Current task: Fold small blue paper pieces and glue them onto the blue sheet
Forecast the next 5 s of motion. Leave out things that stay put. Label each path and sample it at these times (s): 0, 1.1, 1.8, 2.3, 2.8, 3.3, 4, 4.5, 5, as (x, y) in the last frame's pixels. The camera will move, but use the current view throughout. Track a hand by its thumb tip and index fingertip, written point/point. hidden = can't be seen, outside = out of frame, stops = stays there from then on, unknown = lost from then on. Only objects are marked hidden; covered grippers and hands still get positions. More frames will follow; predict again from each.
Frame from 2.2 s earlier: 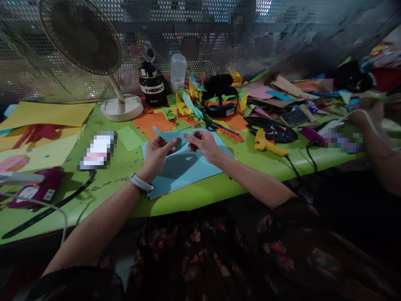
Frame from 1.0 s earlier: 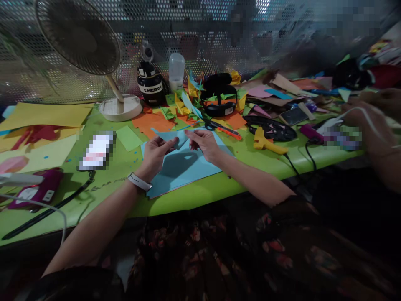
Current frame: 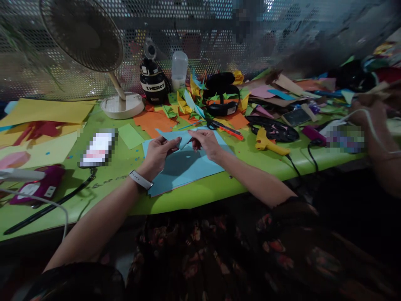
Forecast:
left hand: (181, 139)/(176, 140) (183, 144)/(177, 144) (180, 144)/(176, 140) (183, 152)/(182, 138) (179, 143)/(176, 143) (177, 137)/(179, 140) (169, 136)/(169, 143) (170, 135)/(169, 143) (172, 136)/(173, 145)
right hand: (186, 130)/(190, 144) (186, 131)/(191, 144) (190, 136)/(196, 141) (186, 143)/(192, 146) (188, 134)/(200, 141) (188, 133)/(196, 139) (203, 127)/(206, 137) (215, 125)/(216, 124) (211, 128)/(214, 122)

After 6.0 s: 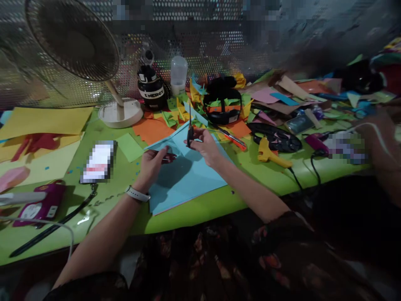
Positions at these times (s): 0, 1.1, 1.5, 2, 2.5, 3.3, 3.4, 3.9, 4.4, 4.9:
folded blue paper piece: (176, 142) (152, 135) (154, 136) (154, 136) (154, 136) (153, 136) (153, 136) (154, 136) (158, 137) (160, 137)
black-handled scissors: (190, 131) (182, 158) (178, 158) (178, 158) (177, 158) (177, 158) stops
left hand: (170, 146)/(171, 153) (154, 142)/(151, 148) (158, 143)/(157, 148) (158, 144)/(158, 149) (159, 144)/(158, 149) (159, 144)/(157, 148) (159, 144)/(157, 148) (158, 143)/(157, 148) (162, 145)/(160, 152) (163, 145)/(161, 154)
right hand: (186, 140)/(195, 133) (174, 164)/(188, 164) (173, 165)/(186, 166) (173, 165)/(186, 166) (173, 166)/(187, 165) (173, 165)/(187, 165) (173, 165)/(187, 165) (174, 166)/(187, 165) (173, 164)/(187, 164) (171, 164)/(186, 164)

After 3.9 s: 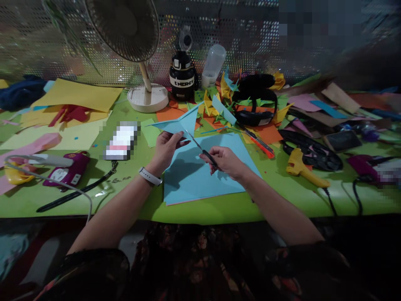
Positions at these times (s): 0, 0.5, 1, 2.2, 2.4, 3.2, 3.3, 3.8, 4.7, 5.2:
folded blue paper piece: (180, 124) (186, 124) (188, 125) (191, 129) (191, 129) (185, 128) (189, 131) (197, 137) (204, 159) (203, 159)
black-handled scissors: (202, 150) (202, 148) (202, 148) (203, 147) (203, 147) (231, 139) (235, 136) (240, 144) stops
left hand: (184, 132)/(181, 137) (188, 134)/(184, 141) (190, 135)/(184, 143) (192, 138)/(189, 144) (192, 138)/(189, 144) (188, 135)/(185, 138) (189, 137)/(186, 140) (190, 145)/(185, 147) (200, 160)/(200, 154) (198, 154)/(197, 154)
right hand: (198, 158)/(209, 160) (198, 156)/(209, 159) (197, 155)/(209, 159) (199, 151)/(209, 159) (198, 153)/(209, 158) (221, 143)/(230, 146) (232, 142)/(240, 142) (245, 141)/(245, 136) (215, 165)/(212, 165) (211, 159)/(210, 155)

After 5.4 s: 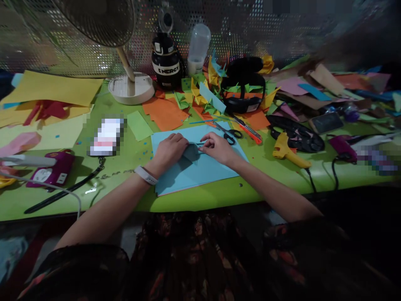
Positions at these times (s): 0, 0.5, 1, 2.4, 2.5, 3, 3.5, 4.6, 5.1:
left hand: (187, 145)/(186, 145) (188, 146)/(188, 145) (185, 152)/(192, 148) (189, 164)/(197, 153) (191, 164)/(197, 153) (196, 167)/(197, 153) (200, 168)/(197, 153) (204, 171)/(196, 153) (200, 153)/(189, 160)
right hand: (199, 149)/(200, 142) (200, 149)/(199, 148) (200, 148)/(199, 146) (200, 149)/(199, 146) (200, 149)/(199, 146) (199, 148)/(198, 146) (206, 145)/(203, 144) (200, 152)/(211, 158) (198, 153)/(210, 159)

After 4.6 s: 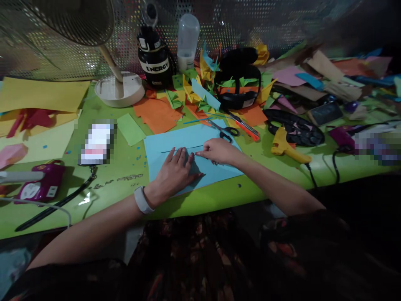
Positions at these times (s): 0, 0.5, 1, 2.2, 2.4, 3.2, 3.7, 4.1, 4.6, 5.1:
left hand: (201, 174)/(192, 155) (195, 156)/(184, 163) (197, 159)/(187, 164) (183, 159)/(189, 146) (183, 163)/(189, 146) (184, 158)/(185, 153) (183, 160)/(187, 156) (183, 157)/(187, 155) stops
right hand: (196, 153)/(207, 159) (194, 155)/(207, 160) (194, 154)/(207, 160) (192, 162)/(205, 162) (193, 160)/(204, 162) (192, 155)/(193, 157) (192, 156)/(192, 153) (194, 156)/(193, 155) (200, 153)/(196, 153) (203, 152)/(195, 153)

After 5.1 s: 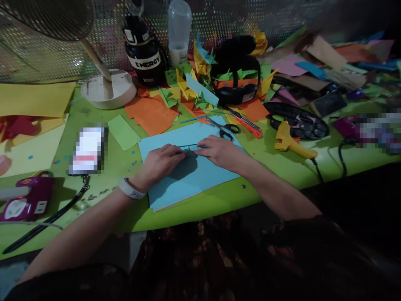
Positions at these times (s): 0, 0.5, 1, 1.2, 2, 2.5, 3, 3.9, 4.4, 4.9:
left hand: (183, 159)/(187, 156) (182, 159)/(185, 155) (188, 166)/(190, 152) (189, 167)/(190, 149) (188, 166)/(188, 146) (187, 167)/(188, 146) (191, 184)/(190, 152) stops
right hand: (203, 153)/(194, 154) (205, 152)/(195, 153) (206, 150)/(197, 151) (206, 151)/(196, 150) (193, 166)/(190, 153) (190, 166)/(190, 151) (191, 163)/(192, 151) (201, 150)/(193, 149) (198, 148)/(193, 146) (189, 153)/(202, 156)

